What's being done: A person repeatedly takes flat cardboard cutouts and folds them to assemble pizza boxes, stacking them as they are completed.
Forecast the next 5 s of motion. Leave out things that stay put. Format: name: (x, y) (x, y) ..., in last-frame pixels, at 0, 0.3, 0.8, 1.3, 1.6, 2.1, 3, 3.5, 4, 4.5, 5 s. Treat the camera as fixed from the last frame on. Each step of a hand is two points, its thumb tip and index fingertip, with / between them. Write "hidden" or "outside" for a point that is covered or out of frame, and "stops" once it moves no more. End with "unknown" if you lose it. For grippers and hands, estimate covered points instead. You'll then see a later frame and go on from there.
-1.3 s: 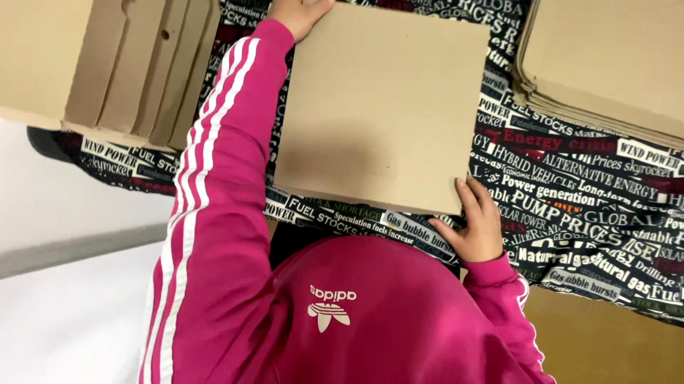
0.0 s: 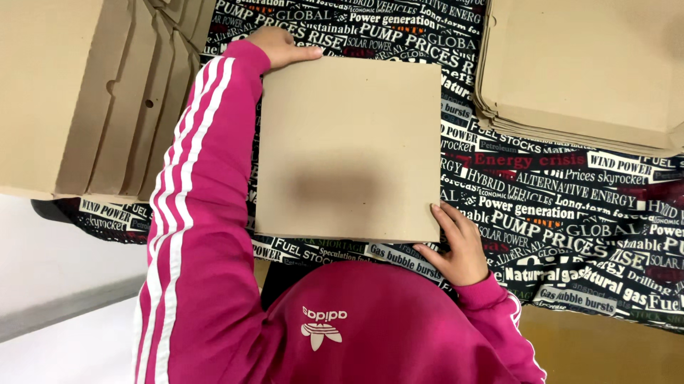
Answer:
folded cardboard pizza box: (349, 148) (350, 152) (353, 152) (355, 151) (351, 155) (325, 175) hidden hidden (78, 54) hidden hidden
left hand: (323, 51)/(290, 46) (323, 59)/(295, 63) (427, 91)/(420, 68) (321, 124)/(304, 86) (268, 207)/(253, 181) (273, 221)/(261, 204) unknown
right hand: (416, 247)/(434, 206) (415, 247)/(434, 206) (415, 247)/(433, 208) (415, 246)/(434, 207) (415, 256)/(433, 206) (411, 277)/(404, 238) (421, 248)/(416, 217) (417, 245)/(410, 218) (443, 250)/(435, 227) (505, 115)/(519, 84) (526, 95)/(521, 93)

